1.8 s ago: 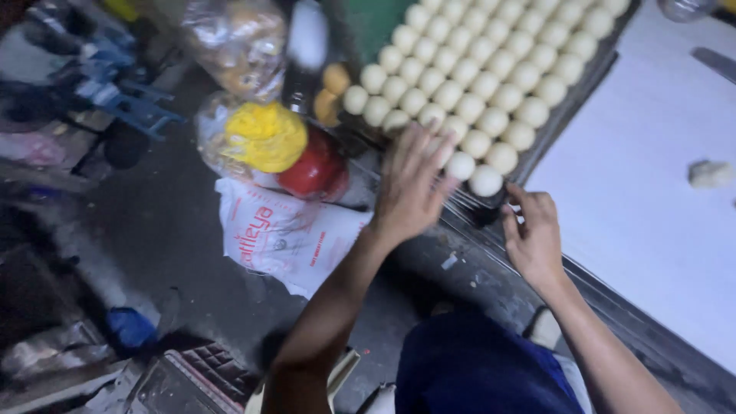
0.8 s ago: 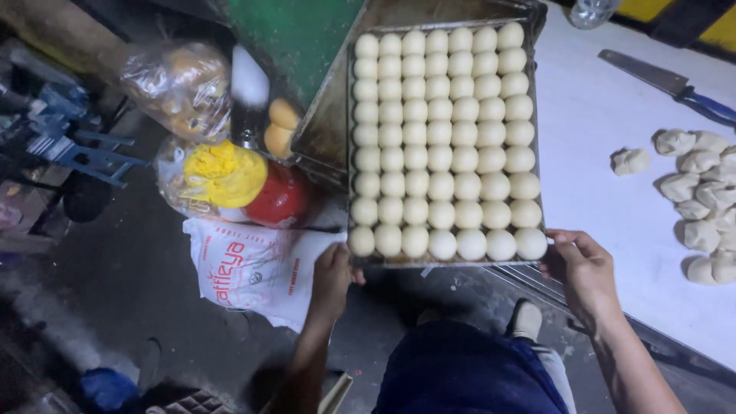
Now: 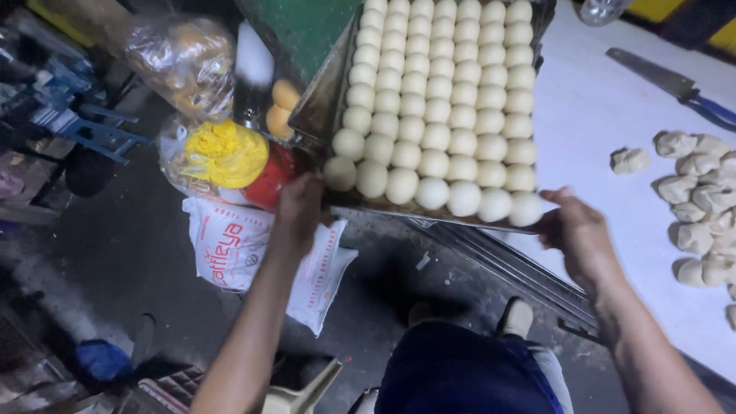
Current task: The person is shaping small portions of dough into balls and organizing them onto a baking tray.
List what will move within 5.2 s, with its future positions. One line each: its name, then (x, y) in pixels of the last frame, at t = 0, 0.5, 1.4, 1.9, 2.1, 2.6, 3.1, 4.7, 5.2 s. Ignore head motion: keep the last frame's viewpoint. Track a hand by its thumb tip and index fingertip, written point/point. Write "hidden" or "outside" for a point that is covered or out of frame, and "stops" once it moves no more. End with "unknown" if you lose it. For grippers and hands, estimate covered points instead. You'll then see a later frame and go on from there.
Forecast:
baking tray filled with dough balls: (439, 106) (461, 147) (340, 249) (316, 345) (376, 324) (456, 280) (447, 238) (461, 239) (461, 239)
empty metal baking tray: (547, 23) (547, 23) (547, 23) (547, 23) (547, 23) (547, 23) (547, 23) (547, 23) (426, 96)
left hand: (320, 179)/(324, 189) (339, 202)/(376, 216) (260, 368)/(303, 326) outside (312, 413)/(346, 407) (373, 294)/(390, 297) (379, 192)/(399, 202) (388, 329)/(390, 307) (372, 170)/(332, 178)
right hand: (564, 187)/(541, 196) (597, 176)/(559, 209) (508, 262)/(453, 249) (422, 303)/(400, 320) (476, 311)/(451, 329) (540, 326)/(513, 315) (554, 278)/(543, 285) outside/(558, 398) (478, 179)/(494, 167)

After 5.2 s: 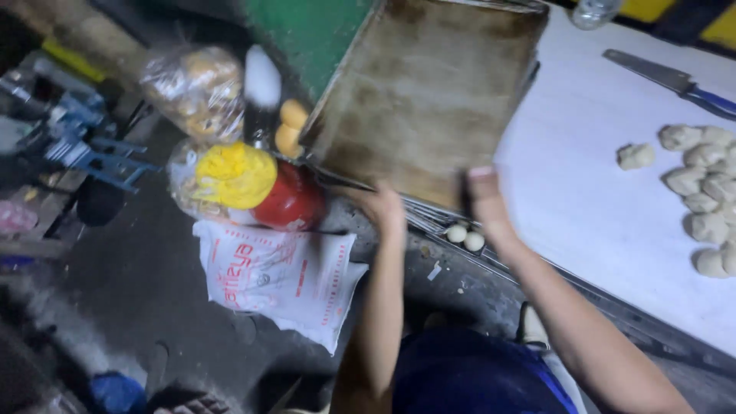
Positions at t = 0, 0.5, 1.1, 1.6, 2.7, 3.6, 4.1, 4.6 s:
empty metal baking tray: (423, 101) (411, 83) stops
small dough piece: (635, 155) (635, 155) (635, 155) (544, 195) (553, 182) (509, 200) (557, 169) (565, 149)
small dough piece: (711, 262) (613, 273) (649, 228) (679, 240) (628, 192) (658, 244) (637, 195) (638, 182)
left hand: (376, 176)/(336, 186) (360, 225)/(355, 222) (658, 168)/(656, 142) (595, 189)/(583, 190) (586, 177)/(584, 172) (548, 191)/(556, 180) (588, 167)/(596, 152) (593, 148)/(600, 127)
right hand: (481, 177)/(496, 165) (594, 262)/(597, 251) (643, 229)/(649, 215) (625, 242)/(623, 232) (592, 183)/(605, 188) (620, 216)/(630, 225) (605, 176)/(613, 185) (608, 166)/(619, 176)

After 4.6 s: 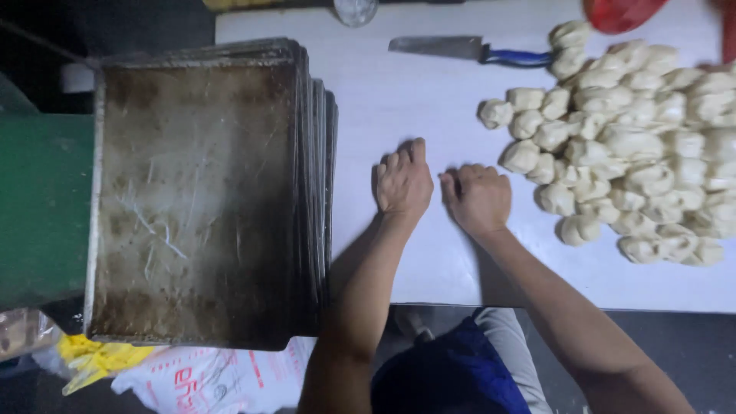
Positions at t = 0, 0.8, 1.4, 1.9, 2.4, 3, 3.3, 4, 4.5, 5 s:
small dough piece: (404, 173) (412, 182) (411, 187) (421, 174) (417, 188) (428, 182) (392, 222) (435, 189) (439, 189) (449, 186)
small dough piece: (478, 191) (490, 204) (493, 213) (487, 197) (491, 197) (496, 194) (521, 232) (502, 215) stops
left hand: (424, 171)/(418, 147) (433, 176)/(434, 159) (432, 176)/(433, 159) (446, 159)/(440, 145) (444, 168)/(438, 157) (455, 166)/(451, 152) (422, 210)/(422, 198) (464, 185)/(466, 174) (468, 193)/(468, 185) (484, 188)/(481, 179)
right hand: (446, 182)/(461, 186) (453, 205)/(468, 207) (458, 212)/(473, 212) (453, 194)/(470, 198) (459, 185)/(473, 187) (459, 189)/(476, 191) (481, 232)/(497, 234) (468, 216)/(481, 215) (469, 228)/(483, 227) (471, 223)/(482, 224)

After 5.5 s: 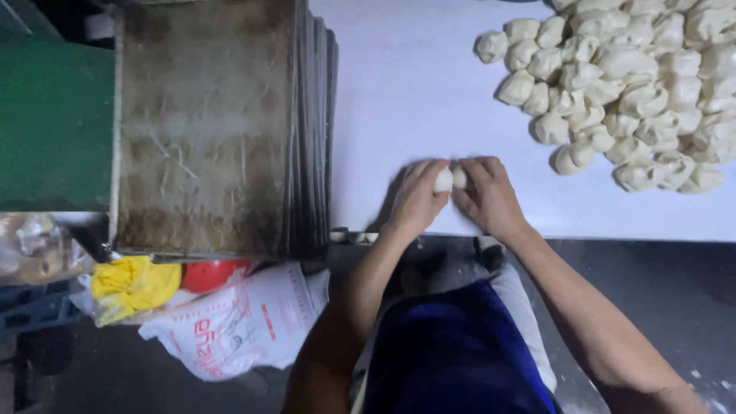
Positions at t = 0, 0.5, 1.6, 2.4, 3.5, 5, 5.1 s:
small dough piece: (442, 181) (436, 190) (409, 92) stops
small dough piece: (461, 178) (460, 186) (432, 82) stops
small dough piece: (551, 129) (551, 129) (379, 191) (395, 149) (362, 203) (400, 143) (404, 151)
small dough piece: (572, 158) (572, 158) (518, 208) (477, 143) (508, 199) (480, 125) (469, 134)
left hand: (444, 199)/(444, 166) (463, 206)/(469, 162) (392, 175)/(389, 176) (417, 144)/(412, 140) (388, 192)/(388, 179) (418, 137)/(418, 124) (426, 135)/(426, 126)
right hand: (459, 196)/(460, 167) (498, 194)/(522, 158) (488, 205)/(487, 177) (447, 141)/(465, 138) (472, 182)/(488, 185) (450, 112)/(465, 121) (440, 120)/(454, 125)

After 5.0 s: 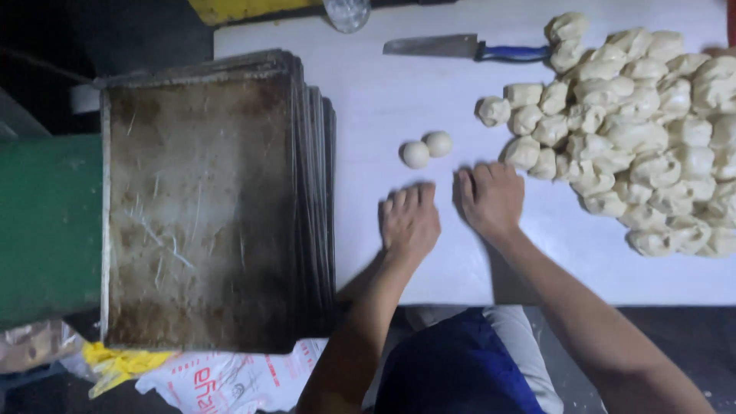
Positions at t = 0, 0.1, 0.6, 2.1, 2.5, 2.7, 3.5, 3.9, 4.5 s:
small dough piece: (409, 213) (414, 221) (407, 218) (415, 229) (419, 226) (424, 213) (394, 253) (418, 212) (421, 205)
small dough piece: (491, 190) (481, 202) (494, 194) (493, 204) (508, 216) (493, 196) (529, 269) (493, 188) (507, 181)
left hand: (428, 206)/(427, 192) (437, 205)/(436, 195) (425, 209)/(424, 193) (435, 217)/(436, 206) (439, 209)/(439, 199) (449, 198)/(445, 190) (421, 233)/(420, 220) (445, 193)/(443, 184) (448, 189)/(447, 181)
right hand: (459, 178)/(475, 185) (450, 189)/(465, 192) (465, 178)/(478, 185) (461, 198)/(468, 203) (480, 194)/(492, 205) (464, 184)/(477, 190) (490, 255)/(502, 256) (460, 177)/(476, 181) (473, 170)/(489, 176)

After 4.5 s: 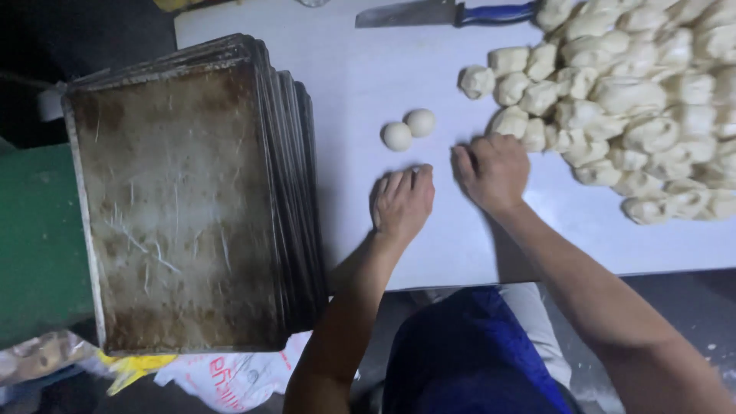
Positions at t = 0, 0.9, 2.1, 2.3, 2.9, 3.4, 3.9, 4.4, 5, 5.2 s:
small dough piece: (397, 137) (397, 137) (397, 137) (397, 137) (397, 137) (397, 137) (397, 137) (405, 106) (393, 117) (393, 117)
small dough piece: (421, 122) (421, 122) (421, 122) (421, 122) (421, 122) (421, 122) (421, 122) (421, 102) (420, 111) (420, 111)
small dough piece: (403, 195) (377, 232) (402, 223) (386, 229) (395, 235) (425, 243) (414, 162) (409, 132) (400, 144) (400, 144)
small dough piece: (492, 164) (523, 245) (501, 221) (536, 231) (531, 239) (498, 231) (432, 154) (427, 127) (428, 138) (428, 138)
small dough piece: (477, 82) (477, 82) (477, 82) (477, 82) (477, 82) (477, 82) (477, 82) (477, 82) (568, 128) (527, 178)
left hand: (429, 177)/(428, 169) (410, 215)/(410, 202) (427, 204)/(426, 192) (408, 217)/(412, 210) (422, 221)/(422, 209) (449, 243)/(448, 222) (423, 175)/(384, 120) (422, 158)/(398, 89) (397, 195)/(390, 184) (418, 211)/(412, 191)
right hand: (457, 154)/(474, 159) (483, 226)/(498, 226) (461, 213)/(477, 208) (495, 221)/(507, 223) (486, 226)/(502, 227) (482, 235)/(485, 216) (432, 168)/(434, 121) (427, 145)/(422, 83) (552, 154)/(558, 123) (506, 189)/(521, 160)

